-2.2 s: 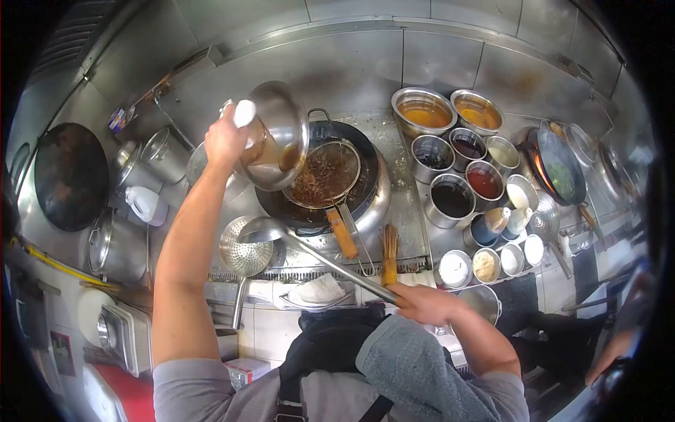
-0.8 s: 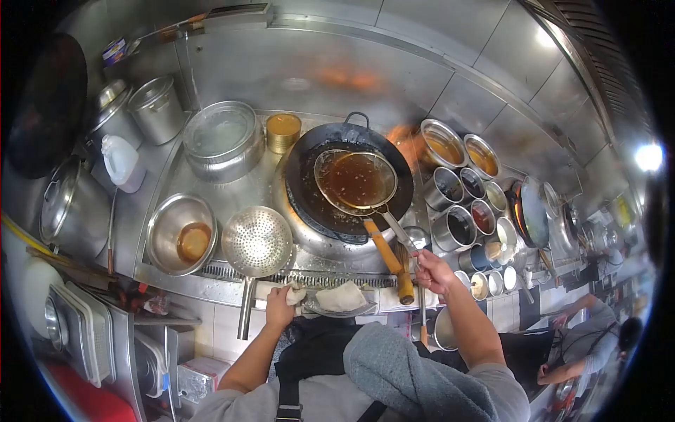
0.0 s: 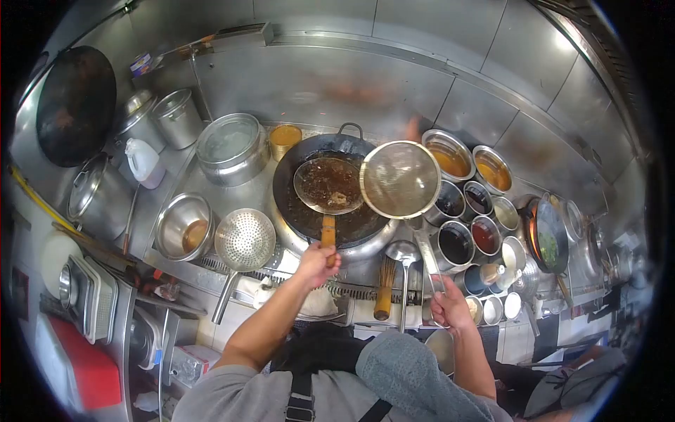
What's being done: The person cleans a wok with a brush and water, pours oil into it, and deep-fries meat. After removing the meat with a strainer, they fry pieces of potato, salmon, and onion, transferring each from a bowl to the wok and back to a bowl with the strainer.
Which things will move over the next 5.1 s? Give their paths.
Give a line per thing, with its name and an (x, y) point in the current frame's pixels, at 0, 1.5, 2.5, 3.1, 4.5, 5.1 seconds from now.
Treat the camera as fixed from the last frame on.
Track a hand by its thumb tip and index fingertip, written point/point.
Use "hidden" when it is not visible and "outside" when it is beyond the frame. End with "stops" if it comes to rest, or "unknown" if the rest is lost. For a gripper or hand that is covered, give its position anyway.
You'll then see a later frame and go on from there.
fine mesh strainer with metal handle: (400, 179) (267, 125) (182, 223) (186, 214) stops
wire skimmer with wooden handle: (329, 185) (147, 177) (184, 219) stops
small steel bowl: hidden hidden hidden hidden outside (252, 332)
sliced meat: hidden hidden hidden hidden outside (253, 331)
left hand: (334, 244)/(331, 242) (125, 259)/(125, 250) (145, 275)/(143, 267) (314, 340)/(334, 336) outside (232, 339)/(242, 325)
right hand: (435, 292)/(433, 276) (264, 166)/(263, 153) (208, 291)/(208, 279) outside outside (356, 380)/(364, 374)

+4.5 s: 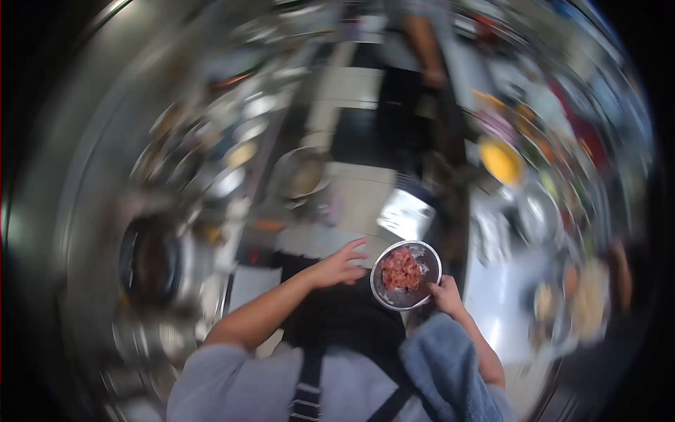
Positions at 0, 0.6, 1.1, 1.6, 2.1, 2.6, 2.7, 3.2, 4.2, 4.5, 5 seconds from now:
small steel bowl: (406, 275) (198, 348) (190, 291) (225, 263) (230, 260) (228, 251) (230, 249) (225, 230) (128, 292) (135, 315) (127, 326)
sliced meat: (402, 270) (195, 347) (187, 285) (223, 257) (227, 254) (226, 246) (228, 243) (225, 230) (124, 302) (136, 318) (128, 331)
long metal tongs: hidden hidden hidden hidden hidden hidden hidden (264, 195) (127, 263) (118, 266) (106, 274)
left hand: (364, 269)/(364, 241) (200, 365)/(195, 355) (183, 310)/(183, 296) (218, 278)/(216, 270) (222, 276)/(221, 270) (223, 267)/(221, 260) (225, 264)/(223, 256) (222, 248)/(217, 236) (133, 304)/(115, 300) (136, 323)/(134, 324) (124, 329)/(122, 337)
right hand: (428, 282)/(421, 283) (281, 268)/(280, 259) (279, 204)/(279, 197) (276, 194)/(279, 192) (275, 200)/(278, 198) (282, 205)/(283, 203) (281, 206)/(282, 205) (268, 183)/(272, 179) (138, 232)/(127, 231) (124, 242)/(121, 237) (105, 244)/(95, 242)

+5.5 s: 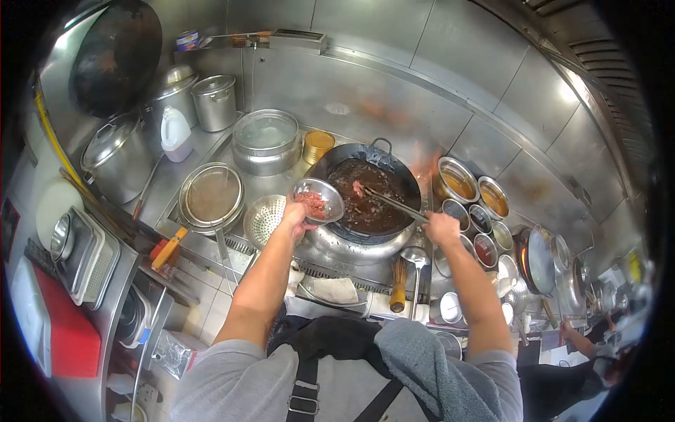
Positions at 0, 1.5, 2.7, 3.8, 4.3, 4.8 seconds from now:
small steel bowl: (316, 202) (318, 196) (323, 194) (320, 203) (272, 225) (257, 235)
sliced meat: (310, 204) (326, 196) (362, 193) stops
long metal tongs: (399, 205) (385, 212) (390, 196) (429, 230) (396, 309) (380, 300)
left hand: (311, 203)/(296, 188) (312, 193)/(295, 180) (309, 182)/(296, 180) (300, 199)/(292, 193) (248, 226)/(249, 217) (229, 229)/(236, 225)
right hand: (424, 224)/(428, 216) (417, 235)/(420, 226) (410, 221)/(414, 215) (444, 267)/(451, 252) (403, 343)/(400, 339) (365, 326)/(387, 310)

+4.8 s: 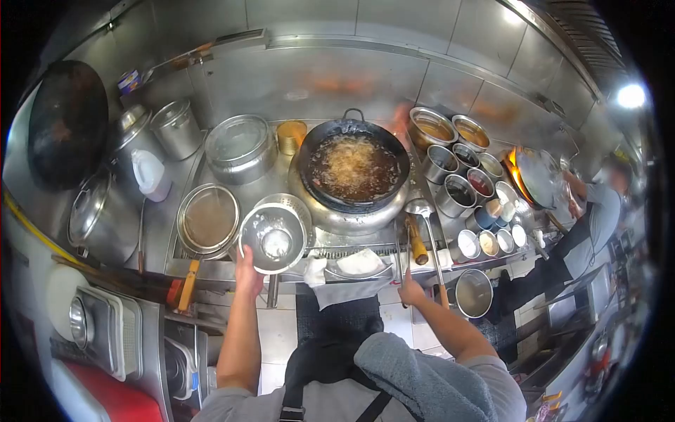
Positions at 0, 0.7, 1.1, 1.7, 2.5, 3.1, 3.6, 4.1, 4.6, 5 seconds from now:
fine mesh strainer with metal handle: (209, 218) (209, 218) (209, 218) (209, 218) (209, 218) (209, 218) (201, 217) (142, 194) (182, 215) (211, 218)
wire skimmer with wooden handle: (208, 223) (208, 223) (208, 223) (208, 223) (208, 223) (208, 223) (208, 223) (209, 221) (304, 140) (325, 154)
small steel bowl: (272, 238) (227, 358) outside outside hidden hidden hidden hidden hidden hidden
left hand: (244, 243)/(247, 237) (210, 377)/(209, 365) outside outside (233, 415)/(239, 415) (237, 309)/(237, 304) (206, 284)/(208, 287) (125, 303)/(134, 297) (157, 304)/(165, 305) (205, 297)/(209, 299)
right hand: (399, 287)/(412, 265) (375, 340)/(362, 330) (352, 331)/(352, 335) (307, 342)/(308, 340) (300, 341)/(304, 334) (308, 290)/(304, 285) (274, 323)/(260, 318) (180, 289)/(187, 287) (287, 261)/(304, 223) (357, 238)/(358, 207)

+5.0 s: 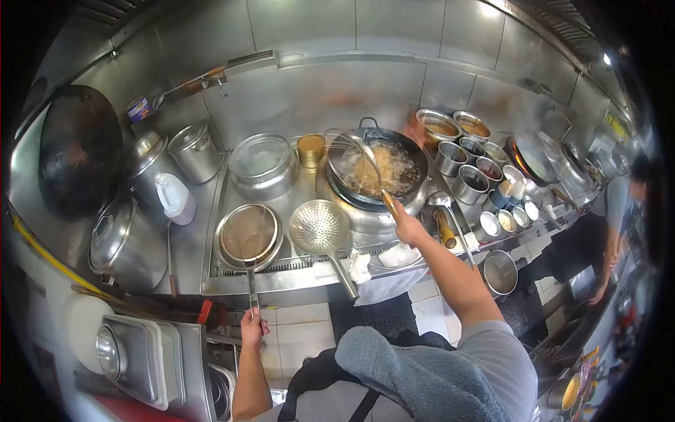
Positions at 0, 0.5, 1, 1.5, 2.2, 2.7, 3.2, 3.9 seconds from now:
wire skimmer with wooden handle: (353, 159) (379, 142) (404, 155) (398, 160) (381, 156) (403, 148) stops
sliced meat: (378, 169) (378, 169) (378, 169) (378, 169) (364, 166) (371, 161) stops
left hand: (258, 306)/(261, 308) (252, 347)/(250, 348) (292, 395)/(284, 387) (263, 360)/(264, 359) (284, 364)/(285, 364) (297, 363)/(299, 362) (293, 361)/(295, 360) (295, 350)/(296, 348)
right hand: (402, 225)/(398, 198) (419, 201)/(421, 177) (408, 199)/(414, 180) (408, 196)/(406, 181) (404, 189)/(406, 175) (413, 186)/(417, 170) (411, 183)/(417, 165) (418, 183)/(419, 162)

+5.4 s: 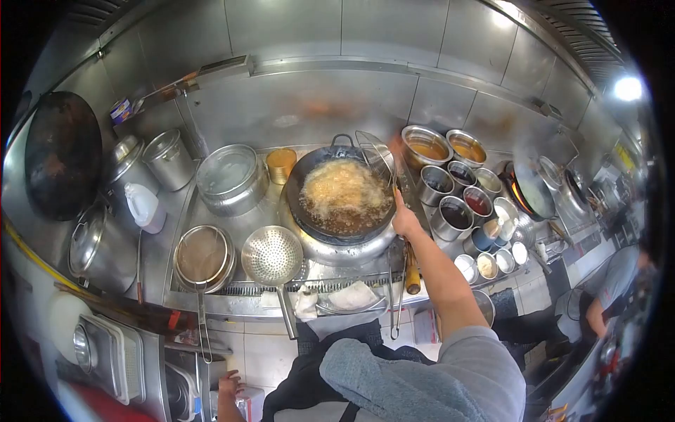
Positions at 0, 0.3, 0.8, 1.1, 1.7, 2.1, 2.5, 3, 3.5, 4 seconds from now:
wire skimmer with wooden handle: (376, 157) (348, 178) (345, 176) (357, 169) (348, 191) (348, 191) hidden hidden hidden hidden
large white towel: (346, 322) (346, 322) (346, 322) (346, 322) (346, 322) (350, 328) (370, 382) (358, 365) (350, 339) (334, 345)
left hand: (237, 377)/(236, 368) (246, 407)/(248, 401) (241, 399)/(239, 391) (250, 394)/(250, 384) (299, 353)/(302, 347) (337, 332)/(335, 325) (350, 389)/(349, 384) (348, 377)/(352, 376) (344, 359)/(348, 356) (334, 346)/(338, 343)
right hand: (400, 217)/(401, 186) (375, 221)/(374, 202) (358, 229)/(364, 205) (370, 229)/(376, 198) (407, 380)/(421, 355) outside outside/(375, 408) (344, 406)/(344, 396) (367, 354)/(366, 354) (364, 341)/(365, 338)

